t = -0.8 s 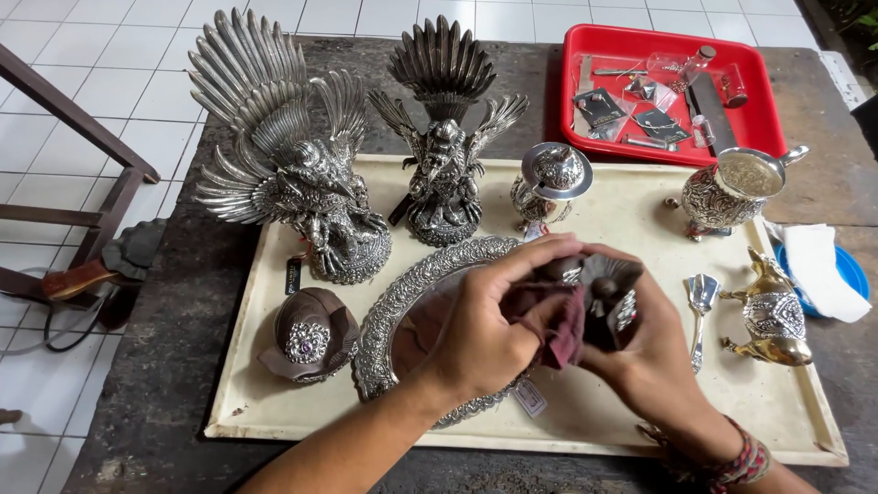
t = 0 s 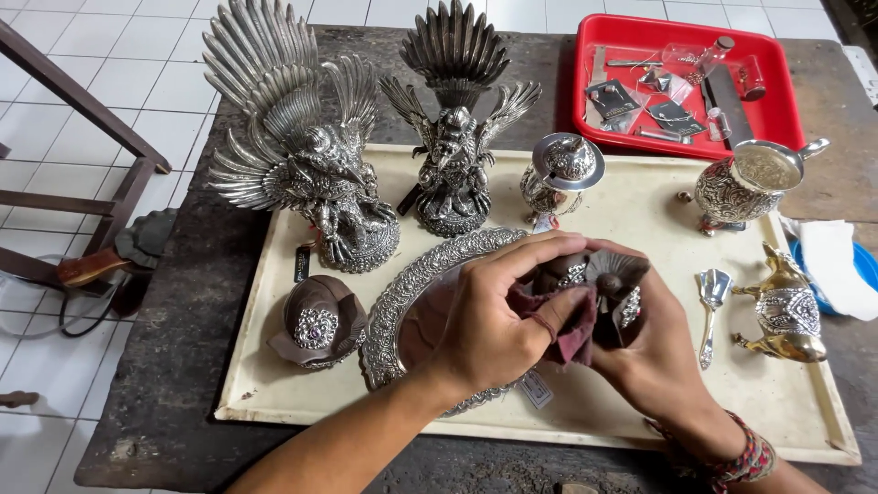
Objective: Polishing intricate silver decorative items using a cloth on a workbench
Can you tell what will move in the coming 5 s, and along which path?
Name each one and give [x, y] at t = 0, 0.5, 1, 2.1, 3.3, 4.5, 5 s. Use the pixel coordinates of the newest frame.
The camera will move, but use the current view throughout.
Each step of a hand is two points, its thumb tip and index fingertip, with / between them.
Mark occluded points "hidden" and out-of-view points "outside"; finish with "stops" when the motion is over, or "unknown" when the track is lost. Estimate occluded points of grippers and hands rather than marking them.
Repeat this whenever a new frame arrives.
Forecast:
dark wooden figurine with silver ornaments: [604, 291] [610, 282] [608, 284] [599, 289] [598, 297] [599, 282] [624, 276]
maroon polishing cloth: [568, 321] [566, 322] [570, 320] [564, 314] [558, 300] [573, 318] [583, 313]
left hand: [586, 289]/[586, 245] [581, 294]/[590, 233] [580, 292]/[591, 239] [572, 282]/[580, 250] [575, 272]/[568, 270] [582, 281]/[566, 236] [592, 290]/[535, 296]
right hand: [559, 333]/[588, 248] [569, 329]/[595, 250] [566, 333]/[593, 245] [557, 334]/[586, 247] [541, 348]/[575, 254] [552, 336]/[587, 245] [570, 319]/[612, 233]

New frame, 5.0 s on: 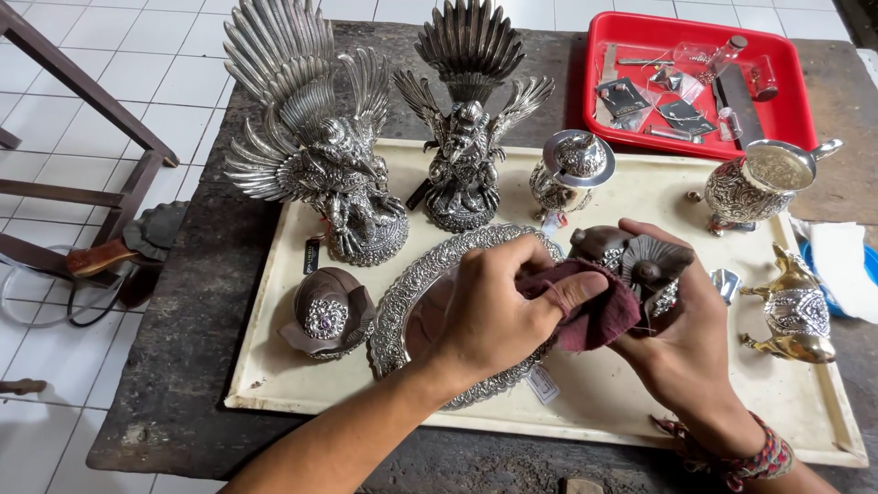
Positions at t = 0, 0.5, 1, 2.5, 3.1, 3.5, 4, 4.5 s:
dark wooden figurine with silver ornaments: [634, 272] [635, 265] [618, 272] [619, 274] [631, 272] [604, 306] [626, 273] [627, 288]
maroon polishing cloth: [593, 307] [593, 307] [587, 316] [610, 307] [606, 304] [574, 275] [600, 309] [583, 272]
left hand: [602, 285]/[544, 291] [585, 293]/[592, 286] [580, 314]/[595, 302] [598, 300]/[591, 233] [600, 310]/[590, 204] [564, 257]/[543, 279] [601, 315]/[597, 225] [580, 275]/[580, 250]
right hand: [578, 314]/[622, 229] [593, 301]/[626, 226] [569, 321]/[605, 232] [586, 310]/[613, 238] [596, 309]/[620, 233] [541, 343]/[583, 260] [573, 330]/[606, 254] [559, 336]/[602, 242]

